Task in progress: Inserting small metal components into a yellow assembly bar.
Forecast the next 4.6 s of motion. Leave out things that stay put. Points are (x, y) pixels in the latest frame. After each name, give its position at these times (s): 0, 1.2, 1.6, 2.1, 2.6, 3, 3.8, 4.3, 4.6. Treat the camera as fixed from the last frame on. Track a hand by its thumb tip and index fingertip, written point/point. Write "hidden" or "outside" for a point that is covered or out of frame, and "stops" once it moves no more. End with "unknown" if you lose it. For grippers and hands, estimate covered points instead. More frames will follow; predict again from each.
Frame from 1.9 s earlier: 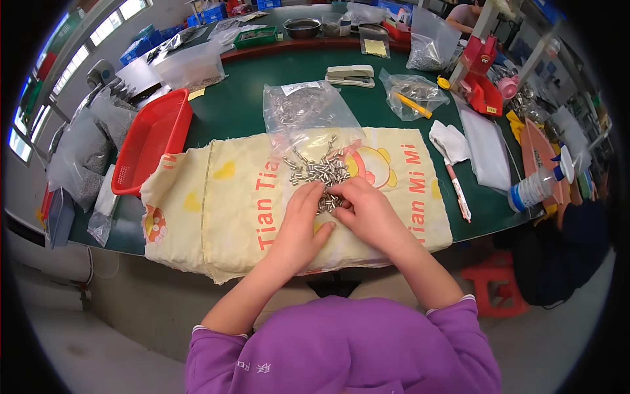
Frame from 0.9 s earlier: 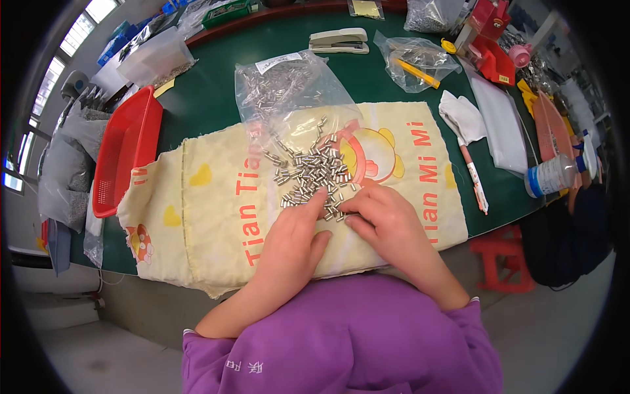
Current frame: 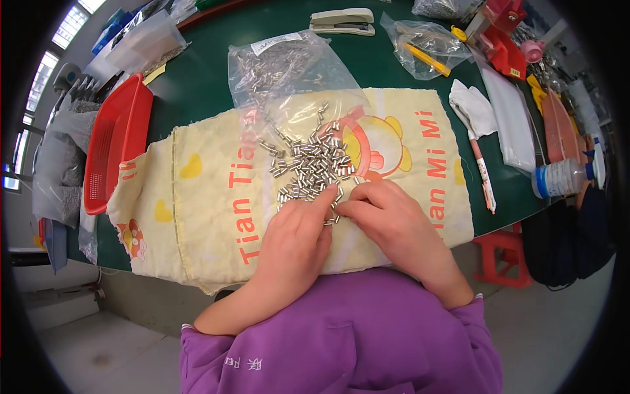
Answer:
yellow assembly bar: hidden hidden hidden hidden hidden hidden (443, 240) (493, 188) (435, 164)
left hand: (321, 230)/(334, 186) (311, 231)/(317, 182) (324, 238)/(334, 201) (292, 217)/(294, 177) (271, 231)/(271, 204) (269, 247)/(275, 235) (293, 244)/(287, 210) (298, 228)/(297, 178) (299, 237)/(300, 187)
right hand: (357, 221)/(346, 211) (352, 234)/(336, 223) (387, 216)/(384, 202) (539, 241)/(534, 236) (388, 193)/(387, 192) (388, 185)/(390, 182) (438, 249)/(442, 251) (491, 229)/(499, 205) (380, 221)/(372, 192)

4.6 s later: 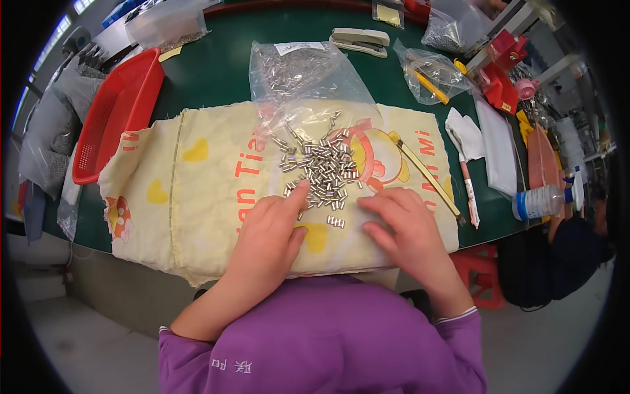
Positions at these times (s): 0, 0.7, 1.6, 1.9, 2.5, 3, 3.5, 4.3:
left hand: (297, 233)/(308, 182) (300, 234)/(316, 179) (305, 231)/(320, 176) (300, 229)/(321, 179) (318, 236)/(334, 180) (317, 238)/(336, 183) (309, 251)/(349, 217) (284, 247)/(304, 195)
right hand: (375, 224)/(372, 196) (350, 218)/(335, 205) (352, 230)/(345, 215) (350, 230)/(343, 207) (345, 232)/(335, 205) (342, 234)/(341, 221) (429, 193)/(430, 178) (369, 222)/(359, 202)

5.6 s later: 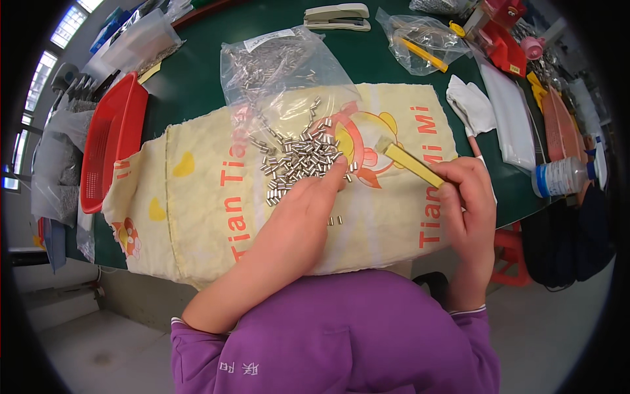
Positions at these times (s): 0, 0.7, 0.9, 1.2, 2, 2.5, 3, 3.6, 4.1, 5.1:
yellow assembly bar: (421, 170) (321, 222) (322, 222) (323, 233) (322, 234) (323, 233) (324, 232) (325, 243) stops
row of small metal cylinders: (333, 221) (329, 226) (328, 228) (327, 231) (329, 232) (329, 230) (329, 230) (329, 244) (331, 254) (331, 249)
left hand: (317, 209)/(345, 162) (287, 237)/(283, 220) (289, 237)/(285, 221) (291, 247)/(286, 236) (299, 244)/(296, 231) (301, 241)/(298, 231) (299, 240)/(298, 234) (299, 253)/(299, 245) (303, 258)/(303, 251) (303, 254)/(304, 244)
right hand: (445, 184)/(436, 169) (363, 228)/(356, 209) (358, 227)/(354, 209) (361, 233)/(361, 221) (355, 237)/(349, 225) (356, 234)/(349, 222) (357, 233)/(350, 224) (358, 247)/(351, 238) (354, 250)/(353, 243) (355, 245)/(352, 237)

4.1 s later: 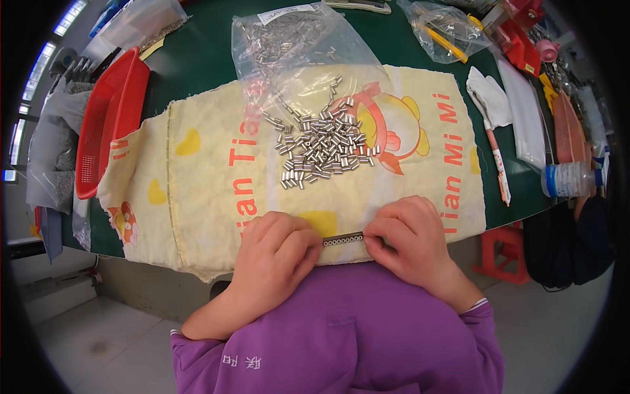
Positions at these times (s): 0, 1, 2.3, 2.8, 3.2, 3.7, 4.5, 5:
yellow assembly bar: (343, 237) (343, 233) (334, 166) (329, 173) (319, 166) (215, 175) (357, 180) (438, 204)
red plastic basket: (111, 121) (111, 121) (111, 118) (27, 193) (79, 185) stops
row of small metal cylinders: (343, 241) (343, 237) (329, 175) (329, 181) (316, 174) hidden hidden (179, 169)
left hand: (315, 246)/(316, 238) (316, 241)/(317, 231) (89, 171)/(99, 175) (47, 258)/(50, 255) (81, 235)/(90, 231) (230, 191)/(223, 163) (191, 175)/(192, 156) (319, 199)/(319, 169)
right hand: (369, 238)/(370, 231) (370, 233)/(368, 224) (377, 191)/(378, 184) (375, 195)/(377, 188) (370, 192)/(368, 185) (259, 206)/(234, 170) (419, 214)/(391, 189) (409, 207)/(423, 216)

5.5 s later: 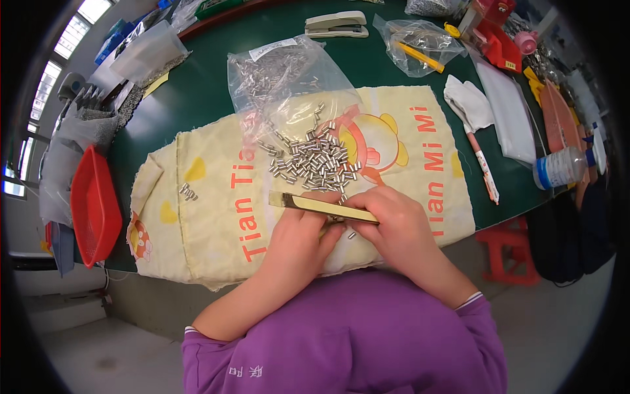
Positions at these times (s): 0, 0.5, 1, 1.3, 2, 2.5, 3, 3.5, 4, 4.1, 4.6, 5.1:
yellow assembly bar: (332, 209) (331, 236) (334, 208) (329, 213) (328, 224) (322, 228) (328, 211) (321, 197) (314, 193) (309, 193) stops
left hand: (338, 229)/(334, 199) (334, 232)/(335, 214) (328, 231)/(325, 216) (327, 232)/(325, 218) (331, 228)/(336, 210) (328, 234)/(325, 219) (314, 224)/(311, 215) (318, 229)/(316, 222) (308, 221)/(319, 180) (308, 218)/(318, 181) (304, 210)/(309, 168) (306, 218)/(309, 175)
right hand: (348, 224)/(351, 205) (362, 242)/(358, 226) (357, 225)/(354, 211) (360, 224)/(357, 210) (362, 229)/(355, 216) (354, 232)/(347, 219) (359, 228)/(345, 208) (356, 225)/(338, 198) (351, 222)/(334, 194) (350, 220)/(331, 192) (344, 216)/(321, 192) (347, 218)/(324, 194)

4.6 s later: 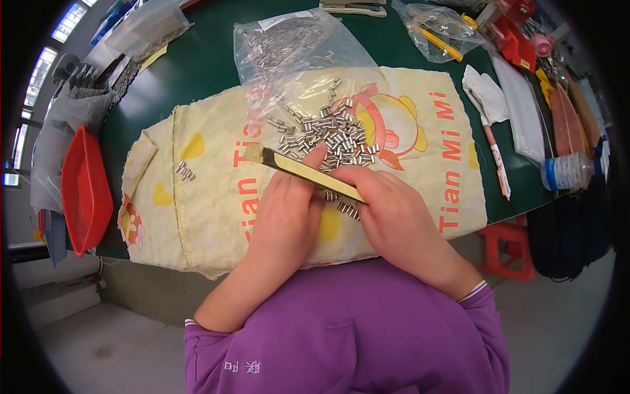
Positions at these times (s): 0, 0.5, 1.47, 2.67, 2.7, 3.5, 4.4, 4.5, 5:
yellow assembly bar: (314, 175) (318, 175) (373, 142) (342, 144) (339, 144) (340, 228) (341, 236) (341, 234) (339, 221)
row of small metal cylinders: (348, 210) (348, 209) (346, 209) (341, 222) (341, 224) (341, 220) (341, 233) (341, 230) (338, 217)
left hand: (313, 192)/(322, 147) (316, 201)/(321, 155) (312, 215)/(315, 148) (312, 232)/(299, 163) (313, 235)/(297, 166) (298, 233)/(301, 216) (311, 245)/(314, 232) (312, 240)/(313, 230) (307, 228)/(308, 219)
right hand: (359, 201)/(336, 174) (361, 203)/(339, 176) (358, 190)/(338, 166) (341, 192)/(318, 174) (340, 195)/(316, 176) (370, 240)/(366, 217) (369, 243)/(367, 230) (371, 239)/(367, 228) (369, 222)/(365, 213)

